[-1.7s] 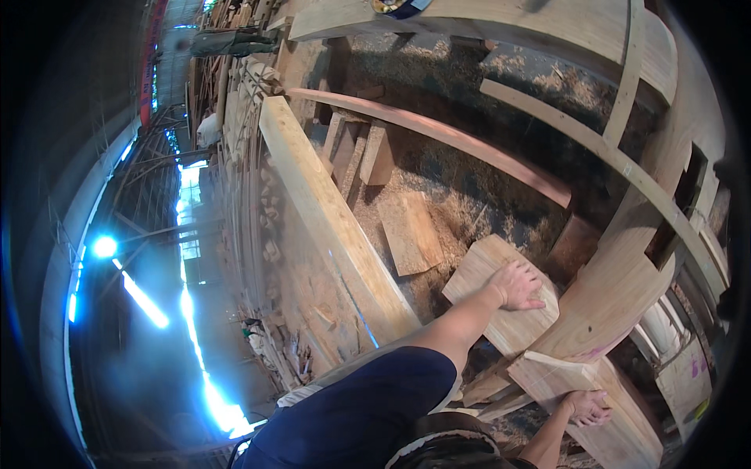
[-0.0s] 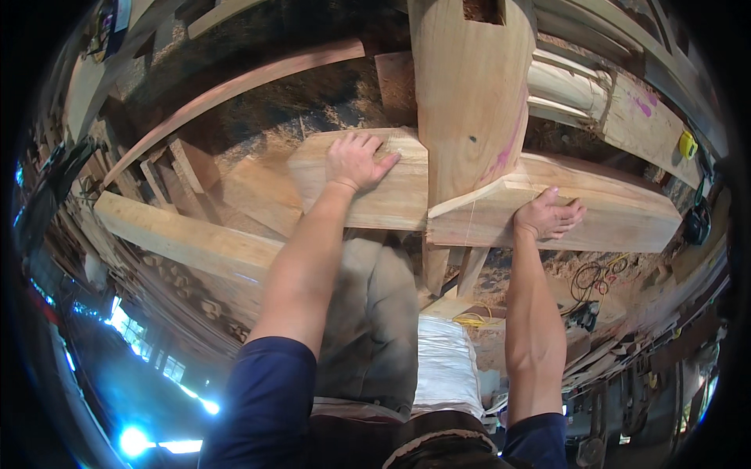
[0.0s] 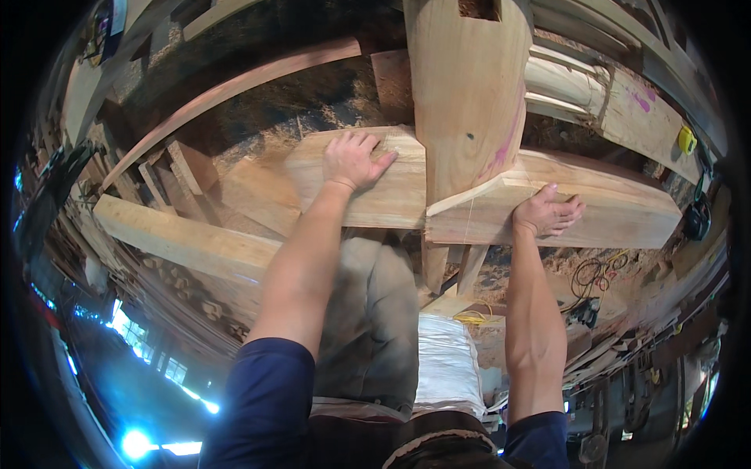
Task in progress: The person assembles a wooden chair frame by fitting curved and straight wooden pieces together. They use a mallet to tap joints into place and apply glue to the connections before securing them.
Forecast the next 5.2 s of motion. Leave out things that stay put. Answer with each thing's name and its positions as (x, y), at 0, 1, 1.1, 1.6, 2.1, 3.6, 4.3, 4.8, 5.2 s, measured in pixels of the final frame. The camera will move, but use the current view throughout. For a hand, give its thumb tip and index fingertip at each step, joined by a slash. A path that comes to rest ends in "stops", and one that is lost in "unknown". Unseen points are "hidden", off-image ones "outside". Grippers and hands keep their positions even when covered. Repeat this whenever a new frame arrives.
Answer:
left hand: (391, 153)/(376, 140) (386, 152)/(375, 141) (386, 152)/(375, 141) (398, 155)/(378, 140) (369, 233)/(357, 207) (154, 231)/(163, 228) (81, 176)/(92, 165) (83, 64)/(88, 62) (114, 22)/(118, 22)

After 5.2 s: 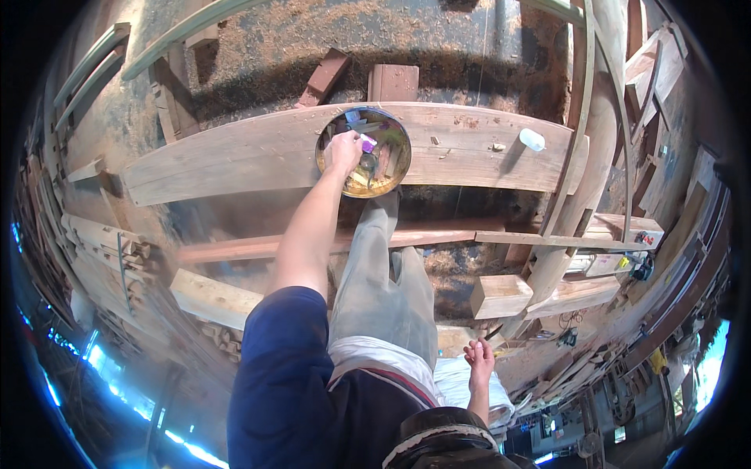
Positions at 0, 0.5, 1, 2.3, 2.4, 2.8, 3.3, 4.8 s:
small purple and white ink pot: (367, 144) (367, 144) (367, 144) (319, 183) (312, 198) (332, 232) (355, 239) (517, 308)
thin greenish marking stick: hidden hidden hidden (352, 137) (354, 139) hidden hidden (561, 302)
left hand: (361, 140)/(358, 139) (353, 129)/(344, 133) (355, 127)/(347, 131) (322, 193)/(313, 186) (314, 208)/(306, 203) (329, 242)/(322, 234) (347, 243)/(341, 233) (507, 308)/(512, 306)
right hand: (479, 343)/(479, 338) (457, 342)/(455, 338) (451, 336)/(451, 334) (377, 132)/(374, 128) (374, 133)/(373, 130) (375, 150)/(372, 143) (411, 193)/(411, 188) (557, 297)/(563, 298)

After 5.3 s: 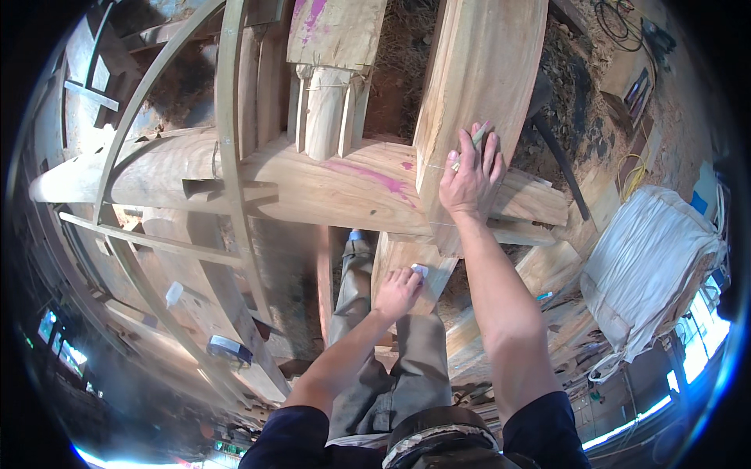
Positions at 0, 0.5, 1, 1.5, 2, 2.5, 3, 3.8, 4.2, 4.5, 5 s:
thin greenish marking stick: (479, 136) (479, 134) (478, 121) (480, 116) (483, 121) (481, 134) (485, 132) (488, 125) (489, 122) (482, 131) (482, 141)
left hand: (422, 287)/(418, 272) (394, 245)/(382, 240) (398, 237)/(389, 241) (395, 236)/(389, 237) (399, 238)/(386, 233) (399, 246)/(383, 232) (402, 246)/(385, 231) (388, 217)/(370, 208) (380, 227)/(360, 218) (358, 216)/(317, 220) (364, 128)/(320, 112)
right hand: (453, 153)/(463, 128) (455, 147)/(464, 124) (466, 126)/(477, 103) (467, 123)/(479, 100) (462, 133)/(472, 110) (457, 144)/(468, 120) (461, 142)/(472, 117) (474, 120)/(484, 97) (468, 132)/(478, 110) (460, 144)/(468, 122) (452, 154)/(463, 127)

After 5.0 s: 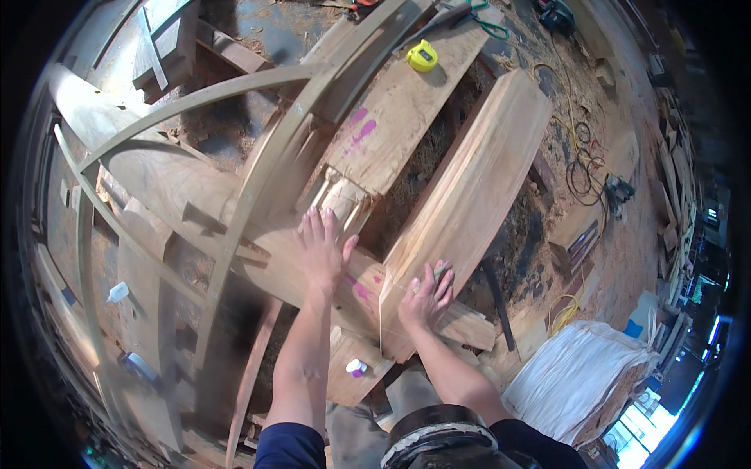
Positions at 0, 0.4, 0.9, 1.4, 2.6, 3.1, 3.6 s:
yellow tape measure: (422, 56) (427, 67) (381, 169) (317, 345) hidden hidden (250, 299)
thin greenish marking stick: (440, 274) hidden hidden hidden (413, 268) (415, 263) (418, 262)
left hand: (353, 238)/(326, 210) (349, 240)/(327, 212) (344, 237)/(322, 208) (321, 335)/(325, 323) (219, 348)/(222, 346) (248, 301)/(259, 294) (266, 288)/(275, 279)
right hand: (414, 279)/(429, 260) (413, 54)/(443, 41) (370, 185)/(396, 150) (317, 368)/(324, 337) (389, 277)/(406, 253) (393, 279)/(408, 253) (398, 277)/(411, 252)

